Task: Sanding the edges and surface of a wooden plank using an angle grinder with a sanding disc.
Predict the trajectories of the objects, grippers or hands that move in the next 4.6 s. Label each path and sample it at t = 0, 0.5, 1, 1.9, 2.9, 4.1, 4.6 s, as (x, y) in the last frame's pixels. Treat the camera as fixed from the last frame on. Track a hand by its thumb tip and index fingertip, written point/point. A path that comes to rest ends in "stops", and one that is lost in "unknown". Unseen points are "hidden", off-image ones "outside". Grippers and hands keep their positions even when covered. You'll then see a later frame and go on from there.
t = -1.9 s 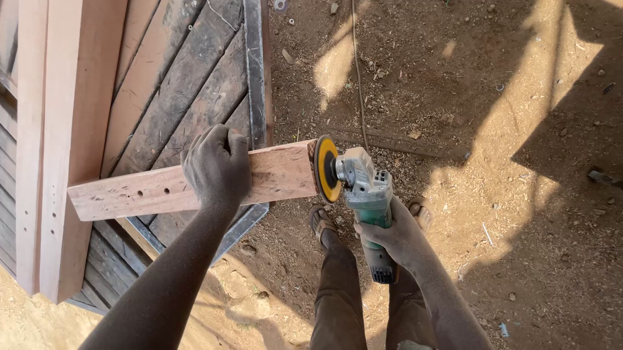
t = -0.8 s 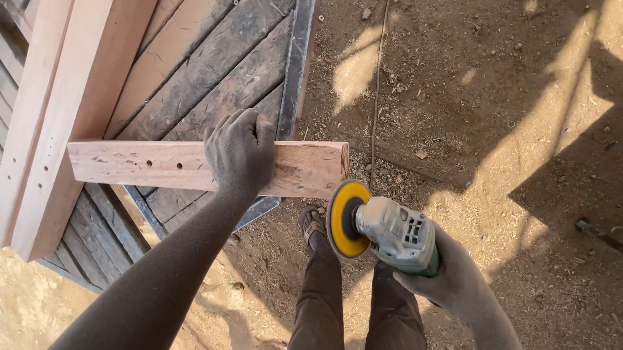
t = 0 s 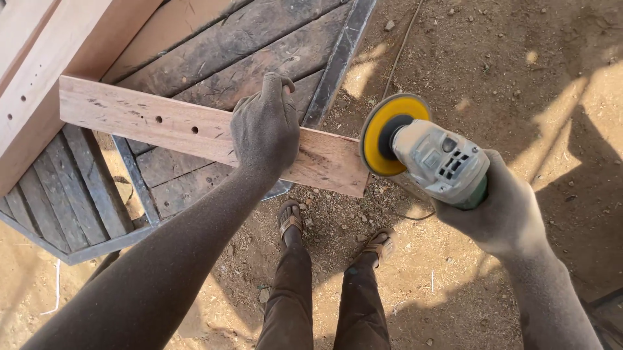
short wooden plank with drilled holes: (213, 134) (213, 131) (213, 132) (214, 133) (216, 131) (212, 119) (211, 117)
green angle grinder with yellow sanding disc: (438, 163) (418, 231) (427, 210) (418, 212) (413, 237) (414, 263) (417, 239)
left hand: (282, 92)/(289, 91) (284, 96)/(289, 92) (285, 91)/(290, 95) (286, 93)/(291, 95) (291, 92)/(295, 94) (297, 54)/(285, 92) (296, 61)/(284, 96)
right hand: (437, 203)/(465, 163) (422, 268)/(432, 235) (424, 249)/(434, 211) (420, 258)/(431, 209) (418, 280)/(421, 224) (388, 289)/(398, 276) (398, 278)/(415, 237)

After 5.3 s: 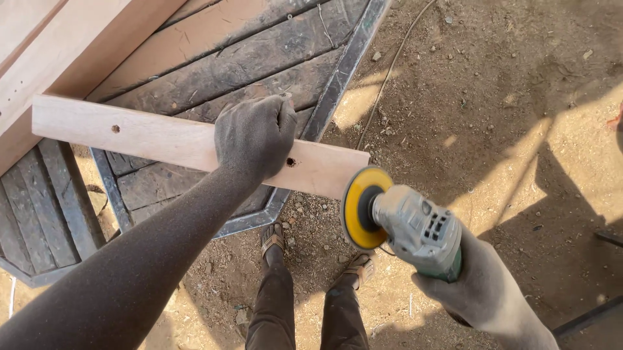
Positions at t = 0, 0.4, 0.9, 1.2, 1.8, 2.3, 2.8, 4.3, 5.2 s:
green angle grinder with yellow sanding disc: (417, 231) (419, 216) (422, 244) (453, 205) (427, 178) (441, 168) (436, 174) (433, 187) (425, 160)
left hand: (285, 100)/(277, 128) (287, 101)/(277, 131) (287, 102)/(278, 129) (286, 99)/(276, 131) (281, 100)/(276, 128) (283, 100)/(276, 128) (282, 99)/(276, 131) (290, 109)/(277, 137) (292, 111)/(285, 136)
right hand: (417, 276)/(422, 231) (420, 265)/(422, 222) (426, 290)/(425, 241) (441, 256)/(458, 218) (426, 222)/(452, 175) (434, 208)/(466, 169) (426, 213)/(449, 175) (416, 233)/(436, 204) (419, 204)/(439, 168)

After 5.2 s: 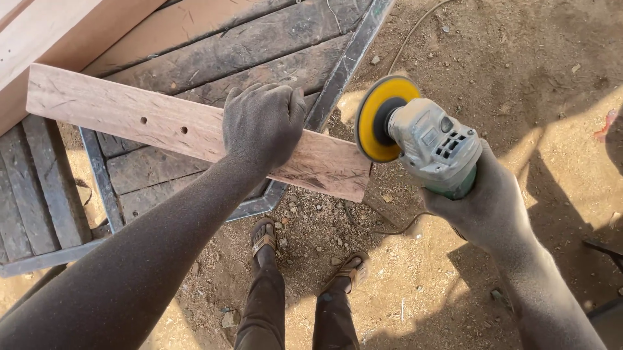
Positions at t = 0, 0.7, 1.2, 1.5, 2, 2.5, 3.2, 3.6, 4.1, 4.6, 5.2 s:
short wooden plank with drilled holes: (200, 131) (199, 131) (200, 132) (201, 132) (198, 133) (203, 135) (194, 126) (195, 124) stops
green angle grinder with yellow sanding disc: (433, 146) (424, 177) (433, 183) (434, 187) (456, 141) (461, 147) (442, 280) (466, 222) (454, 153) (454, 131) (445, 141)
left hand: (299, 89)/(289, 117) (298, 89)/(286, 123) (298, 88)/(288, 118) (300, 88)/(289, 119) (298, 90)/(286, 123) (314, 93)/(287, 123) (360, 129)/(327, 139) (313, 98)/(288, 123) (305, 94)/(288, 122) stops
right hand: (426, 190)/(447, 155) (438, 221)/(447, 165) (449, 229)/(457, 171) (450, 231)/(461, 175) (438, 188)/(464, 160) (444, 195)/(482, 176) (423, 307)/(441, 294) (438, 253)/(463, 237) (440, 197)/(467, 170) (439, 180)/(462, 150) (441, 185)/(461, 140)

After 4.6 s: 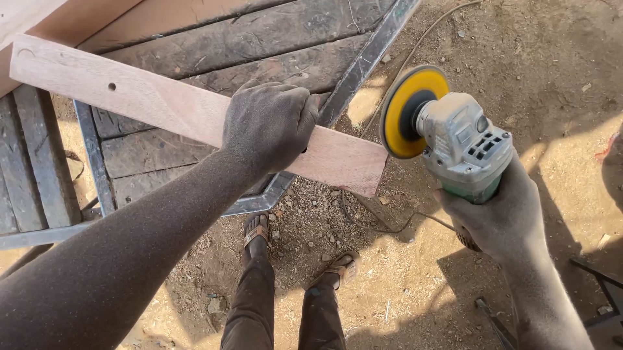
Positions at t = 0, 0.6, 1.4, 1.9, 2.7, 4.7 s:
short wooden plank with drilled holes: (199, 113) (196, 112) (191, 114) (197, 115) (204, 117) (158, 68)
green angle grinder with yellow sanding disc: (464, 148) (454, 158) (446, 181) (458, 180) (424, 250) (413, 298)
left hand: (316, 98)/(296, 123) (315, 97)/(296, 121) (316, 95)/(296, 123) (316, 94)/(293, 124) (309, 95)/(288, 122) (215, 121)/(235, 1)
right hand: (443, 196)/(470, 168) (445, 202)/(471, 158) (439, 220)/(460, 177) (448, 223)/(478, 171) (403, 272)/(411, 258) (391, 310)/(377, 302)

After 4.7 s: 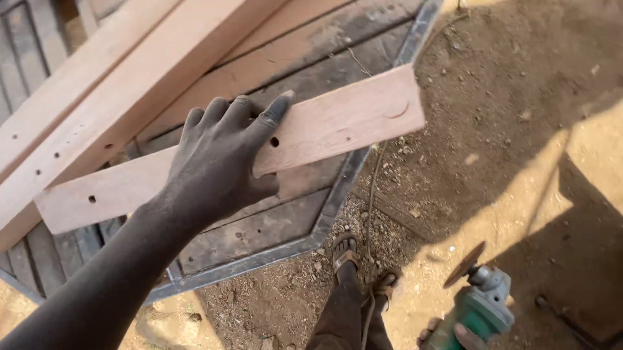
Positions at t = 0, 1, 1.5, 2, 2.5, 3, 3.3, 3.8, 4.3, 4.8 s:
short wooden plank with drilled holes: (234, 156) (287, 181) (283, 184) (271, 184) (280, 183) (275, 182) (276, 181) (278, 180) stops
green angle grinder with yellow sanding disc: (477, 311) (458, 290) (437, 257) (440, 264) (436, 258) (438, 248) (433, 237) (436, 242) (439, 252) (441, 245)
left hand: (279, 186)/(287, 93) (362, 134)/(351, 154) (348, 118)/(336, 153) (341, 132)/(336, 150) stops
right hand: (459, 326)/(441, 319) (448, 304)/(440, 288) (428, 267)/(419, 250) (431, 278)/(422, 255) (426, 259)/(424, 252) (429, 262)/(427, 246) (420, 245)/(418, 234) (424, 248)/(418, 234) (431, 263)/(427, 255) (429, 265)/(427, 244)

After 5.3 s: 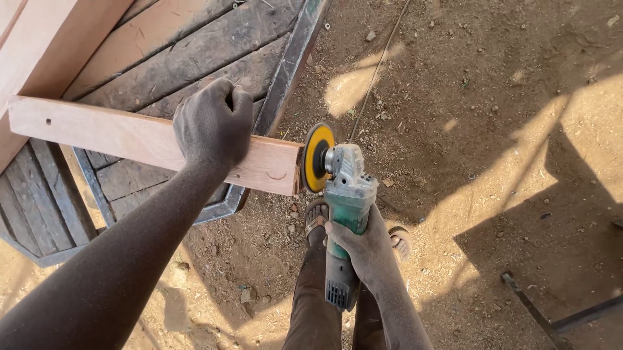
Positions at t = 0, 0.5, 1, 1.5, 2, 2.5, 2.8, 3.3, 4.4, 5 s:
green angle grinder with yellow sanding disc: (346, 209) (341, 221) (341, 235) (341, 212) (344, 245) (345, 220) (344, 232) (342, 221) (343, 186) (342, 192)
right hand: (324, 221)/(337, 205) (324, 243)/(333, 225) (324, 246)/(330, 230) (322, 239)/(332, 208) (332, 253)/(334, 243) (332, 243)/(332, 227) (332, 255)/(329, 236) (332, 240)/(334, 219) (324, 196)/(332, 179) (326, 206)/(332, 190)

